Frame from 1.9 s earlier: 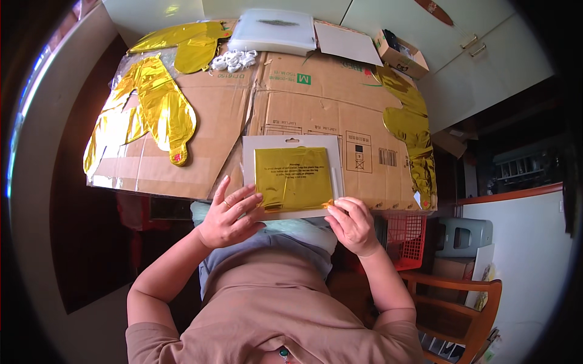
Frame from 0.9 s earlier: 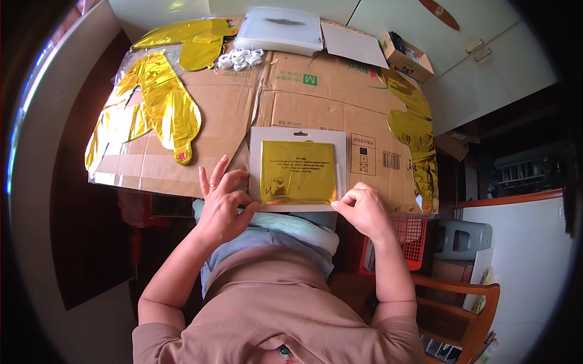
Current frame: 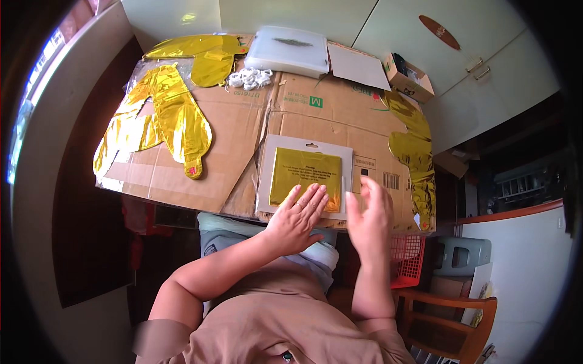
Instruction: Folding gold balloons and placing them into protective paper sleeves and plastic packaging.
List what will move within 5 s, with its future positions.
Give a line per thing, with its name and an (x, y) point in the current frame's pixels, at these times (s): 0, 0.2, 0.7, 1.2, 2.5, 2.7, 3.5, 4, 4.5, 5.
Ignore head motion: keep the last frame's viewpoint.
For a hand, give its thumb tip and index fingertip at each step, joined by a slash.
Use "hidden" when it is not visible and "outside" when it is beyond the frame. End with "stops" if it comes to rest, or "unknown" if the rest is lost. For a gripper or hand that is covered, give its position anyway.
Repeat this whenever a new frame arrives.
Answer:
packaged gold balloon with white card: (305, 178) (305, 177) (311, 181) (314, 210) (436, 255) hidden hidden hidden hidden hidden
gold foil letter A balloon: (160, 116) (160, 116) (160, 116) (160, 116) (160, 116) (160, 116) (160, 120) (155, 116) (139, 107) (126, 80)
left hand: (321, 238)/(325, 196) (316, 239)/(323, 198) (283, 230)/(283, 191) (264, 231)/(279, 211) (207, 213)/(219, 207) (184, 196)/(188, 186) (193, 173)/(193, 167) (185, 144)/(175, 142) (197, 152)/(193, 127) (168, 119)/(169, 101)
right hand: (339, 196)/(357, 181) (310, 194)/(330, 166) (318, 203)/(341, 177) (373, 232)/(370, 234) (435, 273)/(435, 272) (393, 268)/(391, 265) (374, 264)/(374, 268) (202, 147)/(196, 138) (155, 65)/(160, 62) (104, 44)/(106, 44)

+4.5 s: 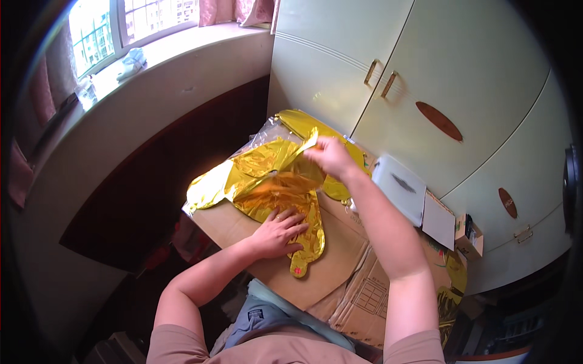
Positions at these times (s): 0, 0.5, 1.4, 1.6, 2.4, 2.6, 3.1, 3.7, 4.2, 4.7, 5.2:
gold foil letter A balloon: (264, 168) (266, 136) (405, 180) (426, 229) (375, 285) (372, 282) (367, 280) stops
gold foil letter balloon: (323, 135) (323, 135) (323, 135) (323, 135) (323, 135) (323, 135) (323, 135) (332, 146) (331, 146) (327, 144) (325, 141)
left hand: (302, 248)/(309, 225) (287, 201)/(297, 187) (311, 199)/(296, 147) (327, 238)/(317, 190) (342, 290)/(353, 278) (339, 264)/(343, 255) (350, 189)/(350, 175) (364, 175)/(361, 173) (362, 175)/(363, 174) (358, 177)/(359, 176) (361, 156)/(354, 158)
right hand: (307, 152)/(309, 149) (268, 87)/(268, 87) (427, 268)/(429, 257) (410, 321)/(410, 316) (401, 289)/(409, 274) (402, 283)/(410, 268) (396, 198)/(395, 194) (372, 175)/(370, 174) (370, 176)/(367, 175) stops

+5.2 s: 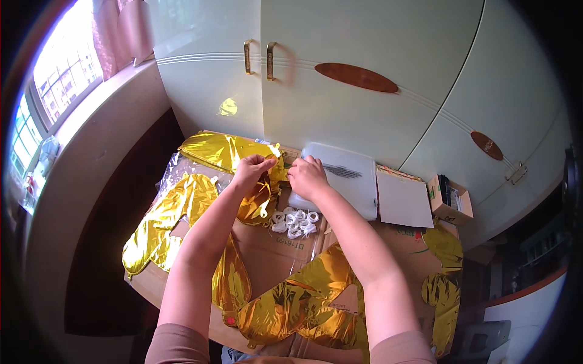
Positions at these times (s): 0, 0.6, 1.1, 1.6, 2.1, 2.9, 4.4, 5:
gold foil letter balloon: (239, 155) (197, 119) (110, 106) (176, 310) (411, 320) hidden outside (347, 297)
left hand: (275, 160)/(269, 164) (173, 96)/(175, 90) (97, 65)/(105, 56) (276, 242)/(305, 171) (342, 299)/(365, 271) unknown
right hand: (289, 176)/(290, 177) (270, 189)/(270, 177) (263, 177)/(265, 157) (278, 291)/(250, 199) (474, 250)/(464, 234) outside/(484, 346) (503, 350)/(508, 330) (419, 260)/(421, 256)

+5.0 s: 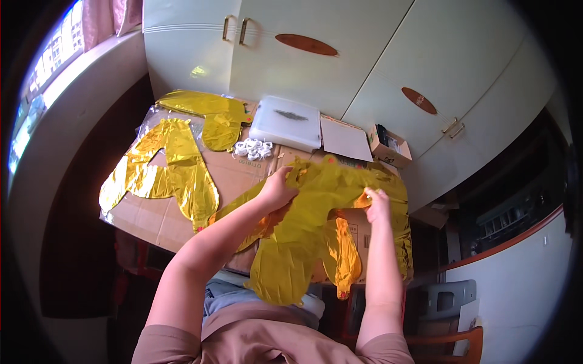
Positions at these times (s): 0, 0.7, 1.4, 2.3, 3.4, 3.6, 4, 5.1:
gold foil letter balloon: (399, 214) (399, 214) (399, 214) (393, 217) (397, 219) (394, 216) (391, 212) (412, 78)
left hand: (295, 190)/(290, 169) (285, 212)/(283, 199) (288, 222)/(290, 207) (393, 250)/(391, 245) (400, 247)/(407, 237) (400, 250)/(408, 234) (396, 233)/(397, 217) (432, 50)/(436, 47)
right hand: (367, 187)/(368, 185) (363, 179)/(364, 176) (358, 180)/(358, 176) (408, 249)/(412, 250) (420, 239)/(417, 235) (420, 234)/(416, 232) (401, 242)/(403, 240) (399, 224)/(408, 215)

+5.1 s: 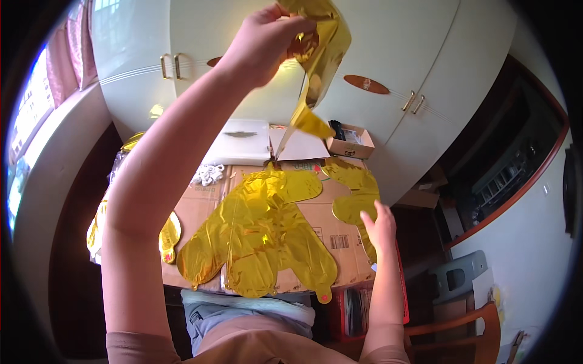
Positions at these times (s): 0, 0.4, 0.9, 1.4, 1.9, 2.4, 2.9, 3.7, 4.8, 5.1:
gold foil letter balloon: (319, 59) (290, 123) (286, 243) (295, 216) (283, 229) (273, 234) (269, 235) (271, 239) (255, 240) (255, 239)
left hand: (310, 22)/(318, 16) (226, 15)/outside (207, 318)/(204, 293) (275, 270)/(241, 231) (267, 285)/(265, 266) (249, 295)/(226, 258) (249, 302)/(232, 265) (238, 313)/(219, 279) (229, 244)/(229, 242) (228, 245)/(228, 242)
right hand: (362, 214)/(372, 202) (278, 179)/(244, 179) (347, 180)/(344, 177) (276, 156)/(277, 159) (281, 157)/(281, 156) (263, 171)/(265, 169) (257, 173)/(259, 172) (256, 173)/(259, 168) (255, 246)/(250, 236) (255, 245)/(250, 235)

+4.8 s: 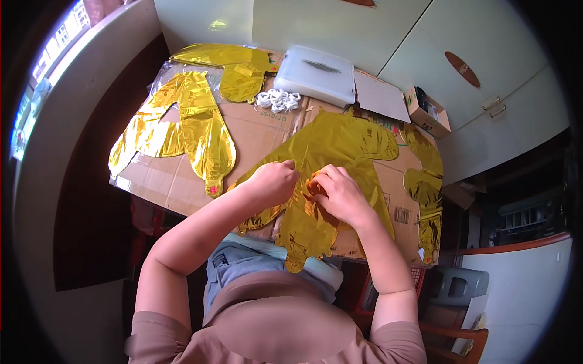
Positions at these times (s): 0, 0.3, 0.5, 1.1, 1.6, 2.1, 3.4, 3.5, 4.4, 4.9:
gold foil letter balloon: (314, 187) (316, 187) (315, 187) (314, 187) (315, 189) (314, 189) (316, 187) (317, 186) (322, 185) (333, 180)
left hand: (288, 186)/(288, 183) (287, 187)/(287, 184) (272, 194)/(269, 190) (285, 195)/(293, 184) (273, 193)/(274, 188) (283, 188)/(280, 184) (177, 233)/(176, 231) (169, 231)/(167, 228) (214, 253)/(219, 248) (295, 231)/(299, 217)
right hand: (319, 195)/(317, 183) (318, 195)/(316, 182) (317, 195)/(316, 183) (317, 200)/(316, 182) (317, 200)/(316, 184) (318, 199)/(316, 184) (317, 201)/(318, 185) (318, 201)/(319, 185) (317, 192)/(319, 178) (378, 146)/(382, 142)

